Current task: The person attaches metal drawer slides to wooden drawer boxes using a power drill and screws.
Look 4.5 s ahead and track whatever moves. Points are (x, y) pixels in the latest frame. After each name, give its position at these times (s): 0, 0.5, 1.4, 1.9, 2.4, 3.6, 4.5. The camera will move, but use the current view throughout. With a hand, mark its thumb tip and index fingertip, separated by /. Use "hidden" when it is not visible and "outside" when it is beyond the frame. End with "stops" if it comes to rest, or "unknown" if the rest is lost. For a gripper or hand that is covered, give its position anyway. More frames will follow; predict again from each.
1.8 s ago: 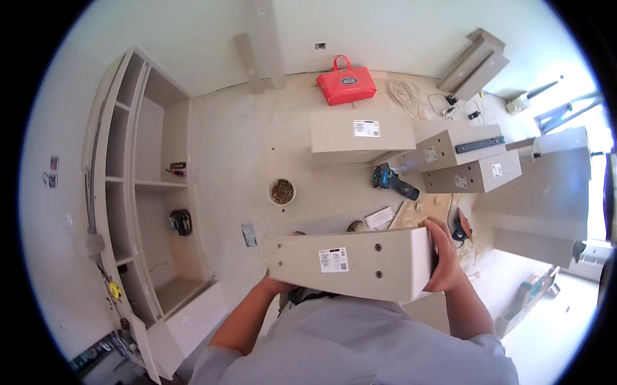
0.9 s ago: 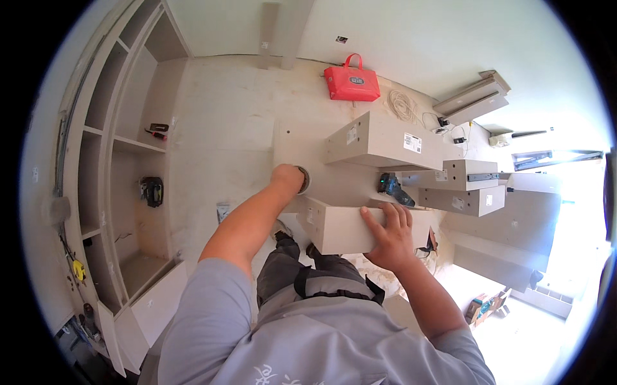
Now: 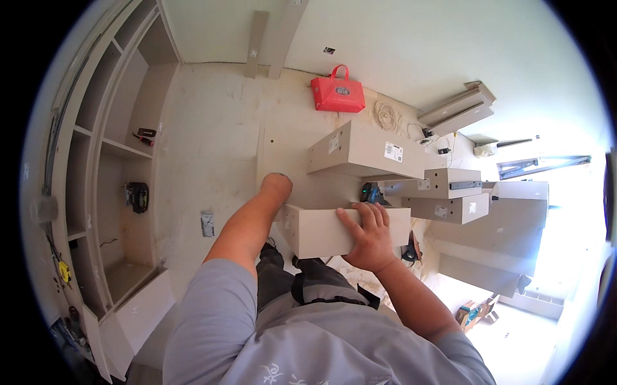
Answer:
beige wooden drawer box: (342, 231) (344, 228) (355, 224) stops
black metal drawer slide: (466, 185) (466, 185) (459, 180) (450, 187) (358, 238) (364, 241) (364, 241)
blue impact driver with red bit: (372, 193) (372, 193) (372, 193) (372, 193) (372, 193) (356, 192) (440, 287)
left hand: (280, 191)/(280, 191) (277, 181)/(276, 181) (302, 217)/(301, 207) (291, 213)/(295, 209) (253, 226)/(261, 222) (302, 256)/(300, 250) (384, 272)/(391, 269)
right hand: (344, 242)/(339, 211) (342, 247)/(335, 210) (455, 185)/(455, 175) (442, 193)/(442, 179) (342, 246)/(336, 230) (363, 206)/(367, 189) (423, 304)/(424, 291)

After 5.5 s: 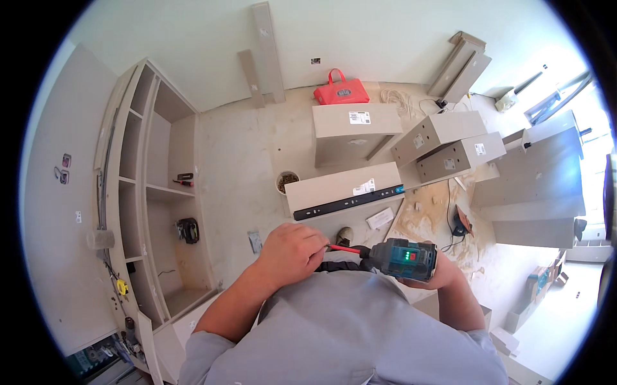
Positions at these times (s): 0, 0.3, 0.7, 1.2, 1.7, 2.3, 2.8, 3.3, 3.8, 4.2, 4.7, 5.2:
black metal drawer slide: (349, 202) (349, 202) (349, 202) (345, 205) (346, 204) (347, 205) (348, 206) (347, 205) (339, 208) (337, 207) (339, 206) (332, 208)
blue impact driver with red bit: (402, 260) (408, 251) (426, 202) (418, 203) (423, 206) (427, 208) (427, 209) (429, 207) (394, 202) (381, 200) (378, 199) (348, 205)
small brass screw: hidden hidden (366, 170) (365, 169) (370, 168) (378, 167) (378, 169) (380, 168) (328, 210) (324, 211) (323, 212) (314, 213)
left hand: (322, 250)/(324, 245) (337, 247)/(341, 240) (280, 216)/(277, 220) (291, 217)/(285, 223) (292, 216)/(284, 224) (293, 216)/(288, 223) (293, 217)/(288, 224) (292, 217)/(286, 225) (298, 216)/(291, 223) stops
right hand: (400, 283)/(396, 266) (414, 271)/(407, 252) (415, 222)/(413, 206) (406, 220)/(407, 207) (408, 223)/(408, 208) (412, 226)/(412, 197) (411, 226)/(411, 200) (414, 223)/(413, 204) (395, 228)/(385, 209) (384, 226)/(376, 210) (383, 224)/(373, 210) (365, 210)/(354, 197)

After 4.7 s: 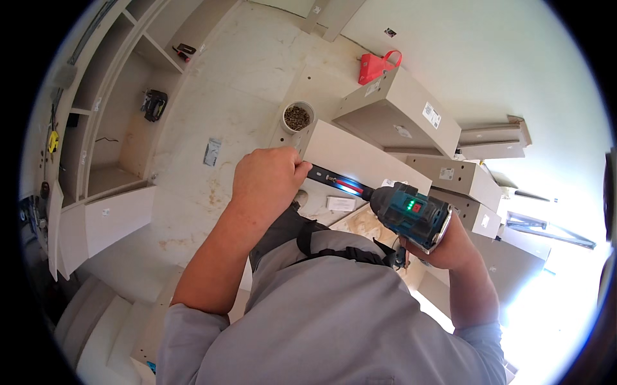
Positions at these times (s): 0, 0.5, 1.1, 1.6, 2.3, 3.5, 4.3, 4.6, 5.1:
black metal drawer slide: (353, 186) (343, 182) (334, 176) (354, 194) stops
blue impact driver with red bit: (412, 214) (391, 204) (380, 195) (429, 211) (437, 251) (415, 282) (449, 264) (442, 256) (443, 251)
small brass screw: hidden hidden hidden hidden hidden hidden (405, 209) (391, 212) (392, 211)
left hand: (307, 168)/(290, 171) (306, 169)/(291, 173) (305, 165)/(291, 169) (278, 129)/(278, 126) (296, 124)/(295, 124) (368, 232)/(373, 231) (377, 209)/(381, 207) stops
right hand: (402, 244)/(400, 222) (412, 225)/(404, 200) (408, 217)/(396, 185) (406, 229)/(406, 203) (415, 259)/(425, 234) (400, 286)/(404, 263) (431, 278)/(443, 256) (431, 275)/(441, 250) (436, 272)/(442, 252)

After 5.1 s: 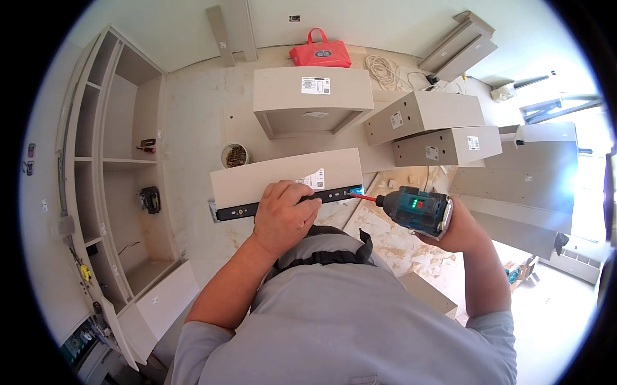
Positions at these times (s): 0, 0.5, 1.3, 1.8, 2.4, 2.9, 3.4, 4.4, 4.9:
blue impact driver with red bit: (416, 211) (395, 204) (393, 202) (390, 202) (385, 190) (384, 195) (410, 197) (425, 199) (411, 213)
black battery pack: hidden hidden hidden hidden hidden hidden hidden (386, 281) (379, 298)
left hand: (315, 207)/(317, 204) (318, 207)/(317, 206) (318, 207)/(316, 207) (319, 206)/(316, 207) (332, 203)/(331, 200) (334, 203)/(332, 203) (333, 201)/(331, 199) (316, 243)/(322, 228) (315, 265)/(320, 255)
right hand: (418, 238)/(416, 212) (418, 218)/(409, 198) (417, 217)/(405, 195) (416, 212)/(401, 193) (411, 203)/(404, 186) (410, 207)/(405, 192) (427, 214)/(421, 187) (419, 232)/(393, 191) (410, 252)/(372, 214)

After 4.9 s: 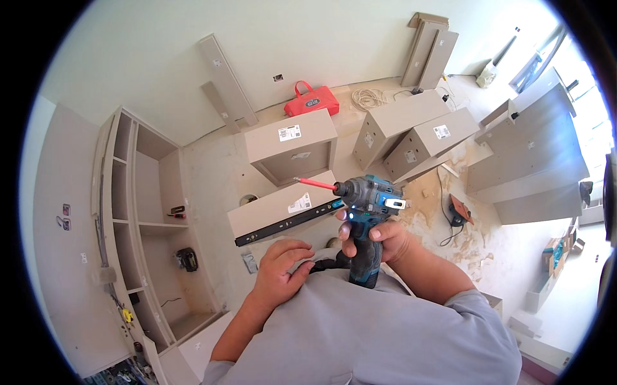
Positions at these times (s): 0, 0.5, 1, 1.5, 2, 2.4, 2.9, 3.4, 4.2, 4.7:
blue impact driver with red bit: (369, 202) (382, 228) (322, 299) (295, 338) (348, 302) (319, 315) (402, 334) (333, 345) (328, 343) (313, 353)
black battery pack: (362, 280) (358, 301) (333, 317) (308, 331) (285, 342) (271, 343) (283, 332) (266, 357) (280, 362) (282, 355)
left hand: (310, 264)/(310, 254) (299, 271)/(302, 265) (262, 305)/(265, 302) (253, 320)/(256, 318) (255, 329)/(257, 316) (283, 343)/(287, 319) (281, 354)/(279, 327) (280, 361)/(277, 322) (295, 363)/(294, 327) (295, 359)/(298, 330)
right hand: (377, 233)/(340, 211) (378, 258)/(341, 223) (303, 311)/(307, 278) (281, 336)/(283, 309) (318, 318)/(320, 278) (291, 333)/(289, 297) (378, 343)/(379, 298) (300, 363)/(295, 319) (296, 361)/(293, 324) (275, 364)/(265, 350)

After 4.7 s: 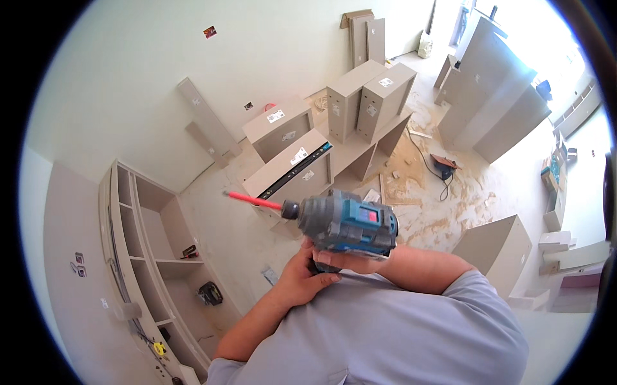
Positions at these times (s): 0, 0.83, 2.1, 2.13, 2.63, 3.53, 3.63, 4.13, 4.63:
blue impact driver with red bit: (347, 223) (350, 197) (252, 240) (248, 246) (201, 353) (172, 380) (175, 379) outside outside
black battery pack: (324, 268) (319, 262) (281, 384) outside outside outside stops
left hand: (338, 277)/(331, 245) (351, 273)/(331, 249) (280, 373)/(280, 381) (277, 379)/outside outside outside outside outside outside
right hand: (317, 258)/(303, 241) (352, 234)/(326, 189) (280, 246)/(258, 236) (278, 251)/(255, 241) (228, 338)/(207, 334) (182, 368)/(164, 368) (185, 366)/(168, 367) (188, 373)/(175, 375) (193, 378)/(179, 380)

